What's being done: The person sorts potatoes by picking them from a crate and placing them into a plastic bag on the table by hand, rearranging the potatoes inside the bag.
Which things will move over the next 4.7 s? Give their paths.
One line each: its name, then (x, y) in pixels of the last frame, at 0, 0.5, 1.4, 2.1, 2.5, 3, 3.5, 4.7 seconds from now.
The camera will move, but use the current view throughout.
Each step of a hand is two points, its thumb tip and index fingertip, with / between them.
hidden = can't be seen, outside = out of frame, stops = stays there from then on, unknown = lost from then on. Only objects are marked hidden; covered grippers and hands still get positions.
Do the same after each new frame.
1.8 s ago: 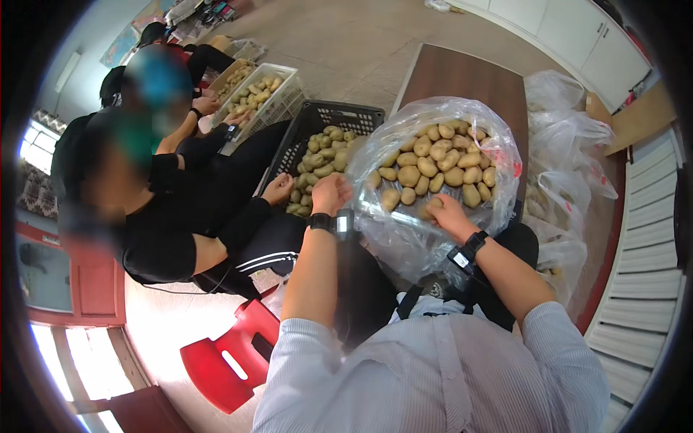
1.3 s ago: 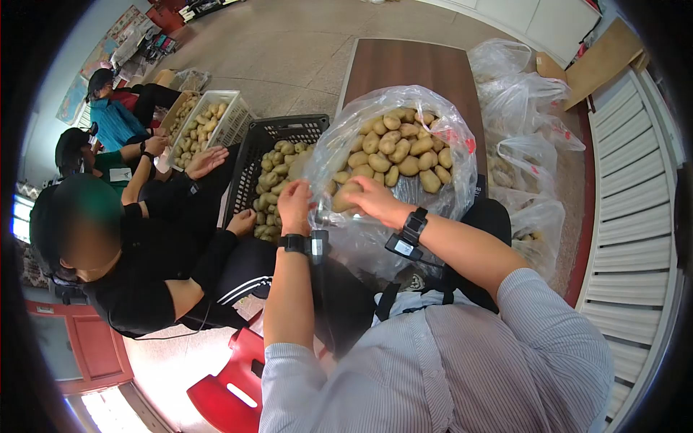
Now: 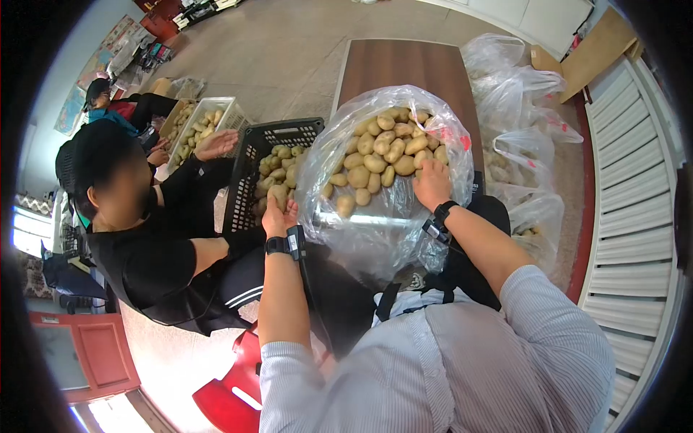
oval yellow potato: (419, 180) (414, 181) (402, 200) hidden hidden hidden hidden (283, 190)
left hand: (269, 194)/(280, 193) (275, 203)/(280, 204) (277, 192)/(284, 193) (475, 367)/(462, 359) (502, 392)/(488, 384) (478, 401)/(462, 395) (368, 195)/(371, 195) (270, 192)/(280, 188)
right hand: (419, 179)/(424, 166) (419, 191)/(420, 179) (397, 202)/(404, 193) (391, 209)/(396, 208) (391, 213)/(395, 210) (392, 216)/(396, 213) (388, 211)/(392, 211) (422, 169)/(424, 166)

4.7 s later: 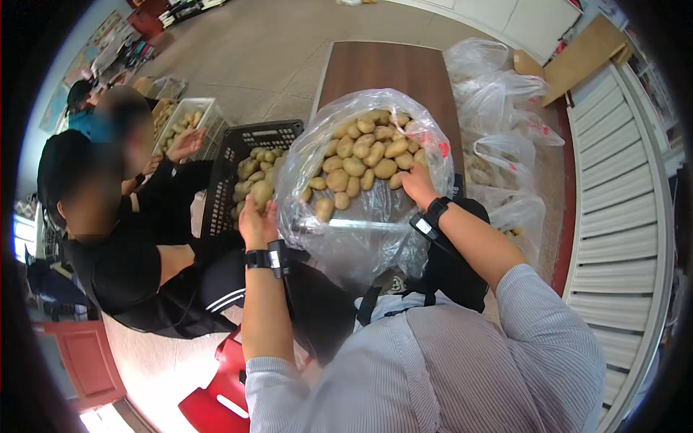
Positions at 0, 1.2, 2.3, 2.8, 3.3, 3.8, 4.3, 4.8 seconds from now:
oval yellow potato: (261, 194) (261, 214) hidden hidden hidden hidden hidden hidden
plump yellow potato: hidden (411, 171) (384, 196) (379, 182) (329, 211) (294, 197) (259, 212) (263, 217)
left hand: (248, 195)/(258, 192) (259, 219)/(256, 222) (249, 208)/(250, 206) (277, 194)/(280, 192) (318, 193)/(324, 196) (281, 185)/(293, 185) (246, 205)/(250, 206) (255, 218)/(255, 218)
right hand: (402, 172)/(404, 169) (404, 183)/(415, 163) (391, 205)/(382, 186) (376, 194)/(378, 174) (330, 209)/(335, 211) (373, 214)/(374, 206) (396, 222)/(392, 211) (387, 217)/(386, 203)

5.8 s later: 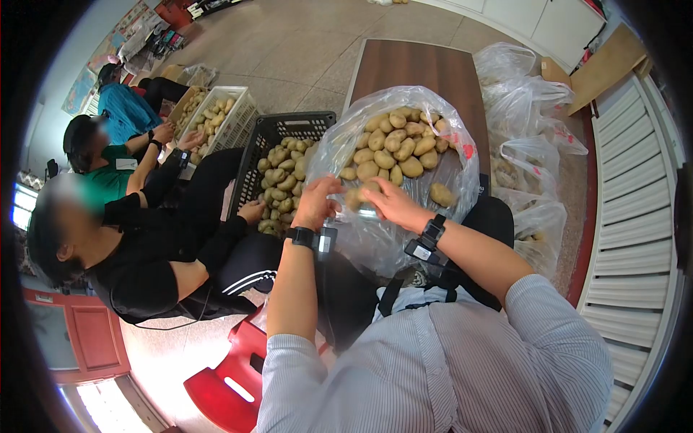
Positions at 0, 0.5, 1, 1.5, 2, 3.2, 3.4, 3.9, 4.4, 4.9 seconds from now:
slim yellow potato: (367, 192) (343, 189) (298, 181) (280, 200) (275, 203) hidden hidden hidden hidden hidden
long yellow potato: (442, 195) (442, 195) (432, 194) (424, 194) (417, 200) (335, 188) (311, 176) (291, 190) (287, 201) hidden
oval yellow potato: (353, 199) (353, 199) (353, 199) (353, 199) (353, 199) (353, 199) (351, 201) (358, 198) (379, 216) (396, 207)
left hand: (330, 175)/(338, 183) (343, 179)/(347, 181) (290, 176)/(295, 176) (283, 194)/(285, 198) (272, 195)/(279, 198) (326, 176)/(334, 182) (301, 169)/(308, 171) (280, 185)/(286, 187) (282, 196)/(286, 196) (300, 178)/(303, 177)
right hand: (366, 192)/(368, 191) (375, 196)/(377, 182) (429, 197)/(428, 183) (423, 203)/(429, 182) (415, 192)/(413, 191) (352, 177)/(350, 185) (358, 201)/(353, 194) (365, 212)/(354, 206) (386, 220)/(374, 209) (395, 217)/(392, 200)

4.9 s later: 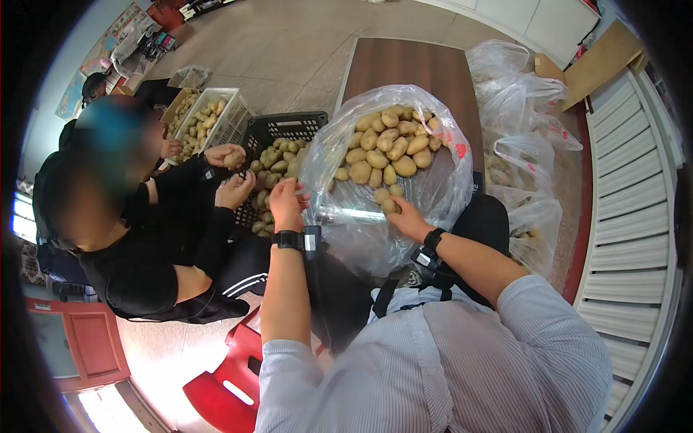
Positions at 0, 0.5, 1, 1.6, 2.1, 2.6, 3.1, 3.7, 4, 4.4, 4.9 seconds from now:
oval yellow potato: (390, 207) (351, 202) (328, 189) (284, 191) (281, 200) hidden hidden hidden hidden hidden hidden
small round potato: (381, 196) (381, 196) hidden hidden hidden (393, 217) (374, 205) (331, 200) (307, 191) (281, 199) hidden
left hand: (292, 180)/(295, 179) (335, 181)/(341, 188) (318, 173)/(329, 179) (267, 187)/(282, 186) (270, 195)/(280, 196) (287, 206)/(278, 210) (288, 186)/(295, 185) (324, 185)/(337, 191) (298, 178)/(306, 180) (272, 192)/(281, 191) (274, 200)/(278, 199)
right hand: (389, 217)/(385, 200) (358, 188)/(352, 204) (364, 197)/(362, 189) (390, 210)/(381, 203) (392, 220)/(386, 207) (393, 226)/(388, 214) (372, 208)/(369, 201) (335, 201)/(332, 190) (355, 211)/(353, 199) (398, 198)/(392, 187) (401, 210)/(395, 199)

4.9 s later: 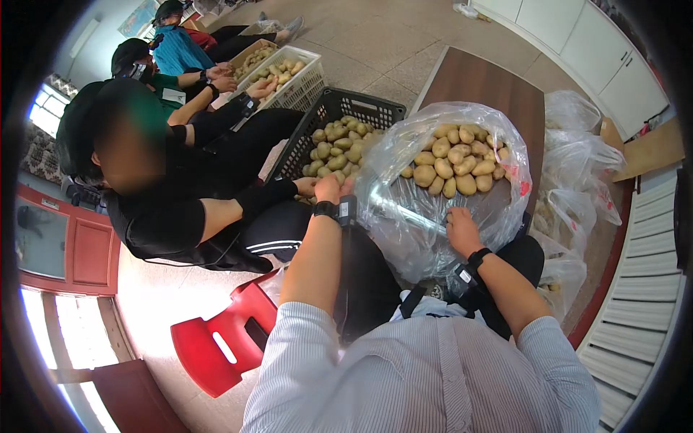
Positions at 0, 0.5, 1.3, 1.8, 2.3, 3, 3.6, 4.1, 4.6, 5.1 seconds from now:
small oblong potato: (447, 210) (442, 215) (388, 184) (354, 168) (347, 170) (337, 176) hidden hidden hidden hidden
large round potato: (423, 175) (423, 175) (423, 175) (423, 176) (426, 191) (438, 200) (435, 208) (433, 214) (407, 194) (384, 182)
left hand: (333, 174)/(337, 174) (332, 172)/(336, 173) (389, 167)/(396, 178) (349, 157)/(355, 159) (342, 160)/(348, 164) (336, 169)/(338, 168) (333, 171)/(333, 171) (346, 160)/(351, 162) (403, 175)/(405, 174) (386, 159)/(393, 173)
right hand: (453, 225)/(450, 212) (438, 218)/(440, 207) (401, 179)/(400, 184) (435, 186)/(427, 166) (438, 199)/(428, 182) (451, 212)/(445, 196) (435, 218)/(426, 207) (428, 223)/(433, 205) (422, 184)/(411, 203) (425, 212)/(426, 207)

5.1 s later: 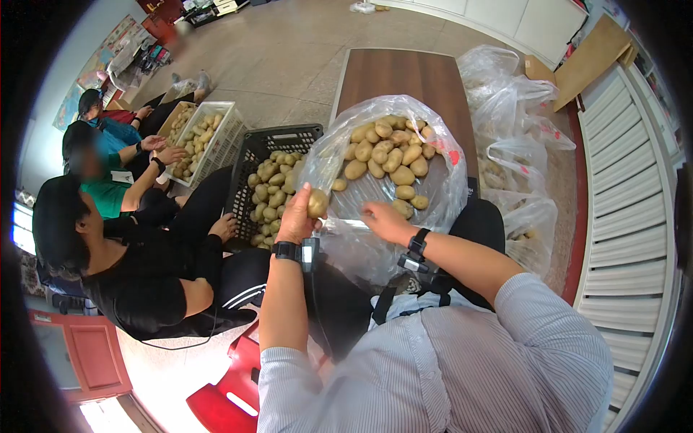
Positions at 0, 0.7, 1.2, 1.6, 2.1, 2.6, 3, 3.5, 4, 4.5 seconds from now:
large round potato: (317, 204) (273, 210) hidden hidden hidden hidden hidden hidden hidden hidden
oval yellow potato: (402, 208) hidden hidden (395, 211) (345, 211) (319, 208) (297, 199) (276, 209) hidden hidden
small oval potato: (405, 193) (405, 193) (405, 193) (405, 193) (405, 193) (405, 193) (405, 193) (398, 204) (391, 215) (373, 211)
left hand: (306, 184)/(319, 194) (257, 205)/(276, 204) (264, 209)/(274, 208) (274, 201)/(281, 201) (303, 194)/(311, 199) (311, 192)/(321, 200) (283, 187)/(297, 192) (267, 208)/(272, 205) (267, 211)/(272, 209) (297, 191)/(304, 195)
right hand: (363, 218)/(364, 213) (400, 216)/(394, 209) (402, 220)/(393, 210) (398, 218)/(393, 207) (344, 210)/(349, 207) (334, 214)/(334, 203) (387, 213)/(386, 199) (399, 213)/(398, 203) (394, 221)/(393, 209) (370, 216)/(375, 215)

